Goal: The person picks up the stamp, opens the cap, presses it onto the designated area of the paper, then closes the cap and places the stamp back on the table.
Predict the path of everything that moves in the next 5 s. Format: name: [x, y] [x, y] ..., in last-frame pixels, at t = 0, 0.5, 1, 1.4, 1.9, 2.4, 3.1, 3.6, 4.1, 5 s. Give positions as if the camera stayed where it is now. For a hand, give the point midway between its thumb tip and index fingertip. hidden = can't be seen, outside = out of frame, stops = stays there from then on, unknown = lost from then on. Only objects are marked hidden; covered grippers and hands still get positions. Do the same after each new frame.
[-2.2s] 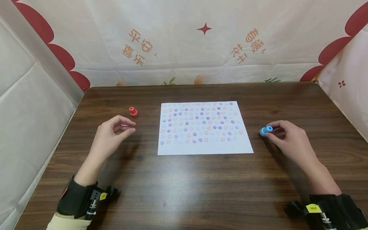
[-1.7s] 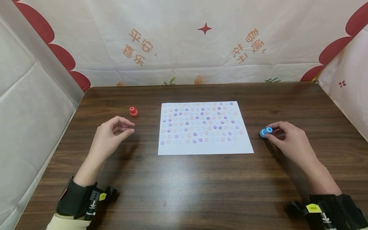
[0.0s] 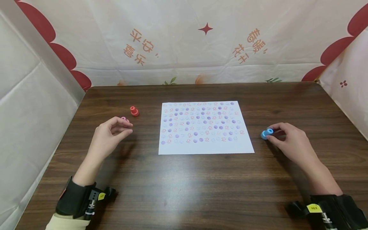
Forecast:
left hand: [137, 128] [137, 128] [136, 128] [135, 128] [134, 127] [132, 126] [130, 125] [129, 122] [124, 119] [131, 121]

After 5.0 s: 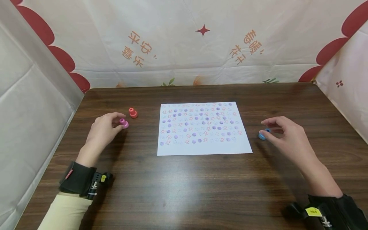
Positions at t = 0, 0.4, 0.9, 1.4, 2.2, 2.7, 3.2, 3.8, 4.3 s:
pink stamp: [124, 123] [123, 125] [122, 125] [127, 124] [139, 122] [144, 126] [149, 128] [163, 130] [171, 130]
pink stamp cap: [125, 126] [125, 128] [126, 127] [132, 124] [144, 122] [149, 126] [155, 128] [167, 130] [176, 130]
left hand: [130, 122] [129, 124] [127, 123] [131, 122] [141, 121] [146, 125] [152, 129] [165, 130] [173, 131]
right hand: [268, 130] [268, 130] [267, 129] [266, 128] [263, 128] [259, 129] [255, 131] [245, 132] [238, 131]

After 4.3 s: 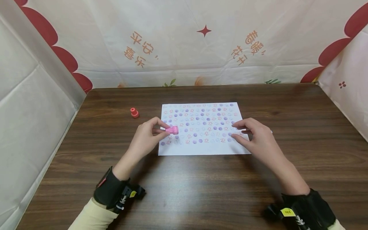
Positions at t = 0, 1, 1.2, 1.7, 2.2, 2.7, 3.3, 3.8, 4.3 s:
pink stamp: [172, 130] [183, 133] [184, 134] [188, 134] [192, 137] [196, 138] stops
pink stamp cap: [177, 130] [188, 133] [189, 134] [193, 134] [197, 137] [201, 138] stops
left hand: [174, 131] [185, 134] [187, 134] [191, 136] [194, 138] [198, 138] [200, 138] stops
right hand: [239, 132] [223, 134] [220, 135] [215, 136] [211, 138] [208, 137] [205, 139] stops

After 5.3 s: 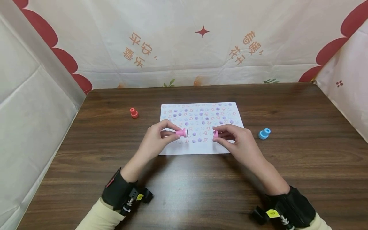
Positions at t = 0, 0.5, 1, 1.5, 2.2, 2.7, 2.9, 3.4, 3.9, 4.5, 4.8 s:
pink stamp: [182, 133] [186, 132] [193, 131] [200, 132] [211, 131] [222, 133] [225, 133] [234, 132] [240, 133] stops
pink stamp cap: [216, 135] [221, 135] [230, 136] [234, 137] [240, 136] [245, 135] [247, 135] [253, 134] stops
left hand: [186, 134] [190, 133] [196, 132] [204, 131] [214, 130] [225, 132] [229, 132] [239, 131] [245, 131] stops
right hand: [220, 135] [226, 136] [233, 138] [239, 139] [243, 138] [249, 137] [251, 136] [256, 135] stops

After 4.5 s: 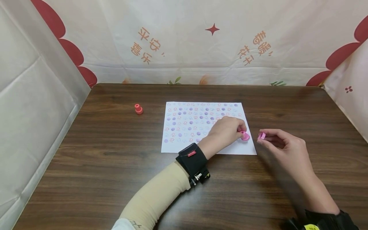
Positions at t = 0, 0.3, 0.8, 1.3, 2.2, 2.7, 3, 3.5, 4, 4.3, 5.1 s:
right hand: [265, 137] [265, 137] [266, 137] [266, 137] [268, 138] [268, 137] [269, 136] [270, 137] [270, 137] stops

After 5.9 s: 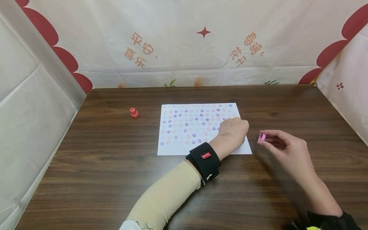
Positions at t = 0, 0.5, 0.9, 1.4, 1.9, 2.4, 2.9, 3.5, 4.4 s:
pink stamp: hidden hidden hidden hidden hidden [241, 130] [228, 121] [186, 124] [160, 138]
pink stamp cap: [262, 137] [263, 138] [264, 138] [264, 138] [263, 138] [260, 137] [256, 134] [253, 135] [253, 140]
left hand: [249, 134] [248, 133] [248, 134] [248, 134] [249, 135] [248, 131] [234, 121] [192, 124] [165, 138]
right hand: [265, 138] [267, 139] [269, 140] [268, 140] [267, 140] [264, 138] [260, 136] [257, 137] [257, 141]

